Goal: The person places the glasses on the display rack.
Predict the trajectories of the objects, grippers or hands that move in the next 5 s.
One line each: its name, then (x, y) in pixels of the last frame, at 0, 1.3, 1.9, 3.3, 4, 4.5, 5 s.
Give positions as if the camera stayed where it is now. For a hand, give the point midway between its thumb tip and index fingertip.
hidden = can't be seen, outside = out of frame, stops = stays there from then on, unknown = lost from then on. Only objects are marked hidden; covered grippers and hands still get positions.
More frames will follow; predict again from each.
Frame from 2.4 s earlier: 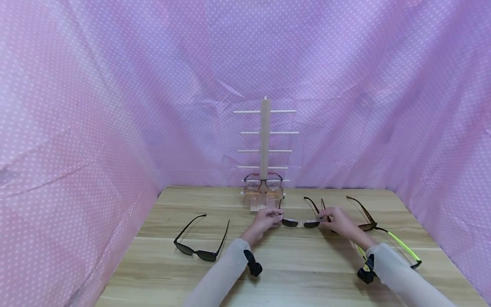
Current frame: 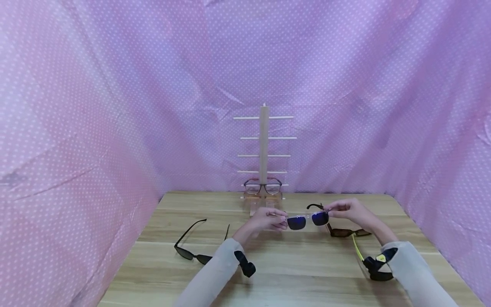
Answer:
silver-framed sunglasses with blue lenses: (308, 219) (291, 210) (282, 203) (270, 189) (267, 188) (265, 186) (263, 182)
left hand: (285, 220) (266, 209) (254, 201) (244, 185) (242, 183) (241, 181) (241, 176)
right hand: (328, 214) (312, 202) (303, 195) (292, 186) (288, 185) (286, 183) (284, 179)

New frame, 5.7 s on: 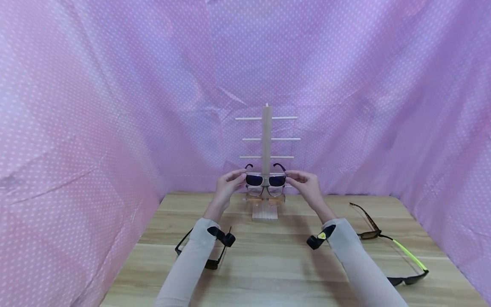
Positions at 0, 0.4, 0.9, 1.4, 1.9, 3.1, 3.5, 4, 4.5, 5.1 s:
left hand: (243, 174) (243, 173) (243, 172) (243, 172) (243, 172) (243, 171) (243, 171) (243, 172) (242, 175) (257, 190)
right hand: (285, 177) (285, 176) (285, 175) (285, 174) (285, 174) (285, 173) (285, 173) (285, 173) (289, 176) (317, 188)

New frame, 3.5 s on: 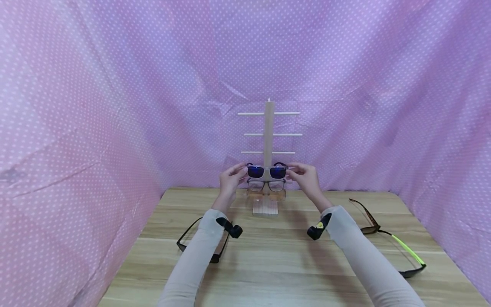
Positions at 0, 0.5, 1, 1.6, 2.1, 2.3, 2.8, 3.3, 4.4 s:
left hand: (244, 166) (244, 167) (243, 170) (258, 186) (286, 208) (297, 215) (317, 223) (323, 226) (330, 228)
right hand: (286, 169) (286, 169) (290, 172) (318, 185) (348, 203) (354, 209) (361, 213) (371, 220) (375, 226)

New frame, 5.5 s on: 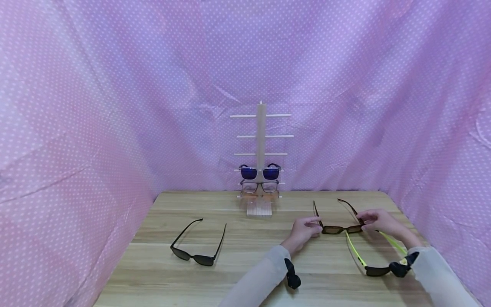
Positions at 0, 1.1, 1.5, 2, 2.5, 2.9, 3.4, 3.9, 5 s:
brown tortoiseshell sunglasses: (344, 229) (341, 228) (339, 224) (335, 223) (331, 219) (331, 212) (330, 202) (327, 194) (322, 179)
left hand: (323, 226) (322, 228) (320, 224) (316, 223) (312, 218) (311, 213) (309, 202) (303, 193) (296, 177)
right hand: (361, 226) (359, 228) (356, 224) (354, 224) (353, 218) (354, 210) (355, 202) (351, 193) (351, 176)

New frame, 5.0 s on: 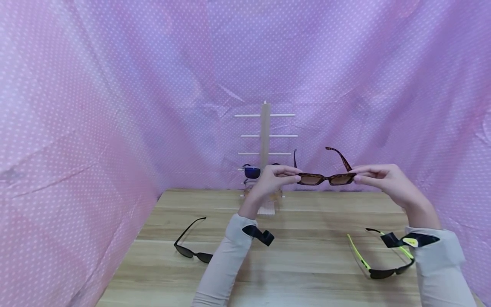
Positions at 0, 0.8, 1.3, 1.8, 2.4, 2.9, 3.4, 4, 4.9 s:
brown tortoiseshell sunglasses: (326, 179) (307, 178) (289, 180) (277, 177) (271, 171) (269, 166) (268, 163) (266, 159) (265, 155)
left hand: (300, 176) (278, 179) (261, 182) (249, 177) (245, 170) (242, 166) (242, 162) (240, 156) (240, 153)
right hand: (355, 176) (335, 175) (317, 177) (303, 174) (296, 168) (293, 163) (292, 160) (289, 156) (288, 152)

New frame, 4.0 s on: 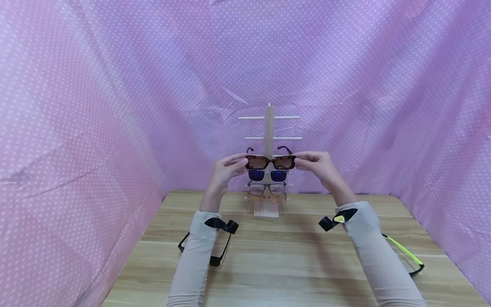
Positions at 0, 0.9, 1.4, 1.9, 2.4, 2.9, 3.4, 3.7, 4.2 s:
left hand: (244, 158) (244, 155) (244, 155) (245, 155) (245, 155) (245, 154) (243, 156) (246, 163) (266, 180)
right hand: (294, 159) (293, 154) (292, 154) (293, 153) (293, 153) (293, 153) (297, 154) (304, 160) (328, 184)

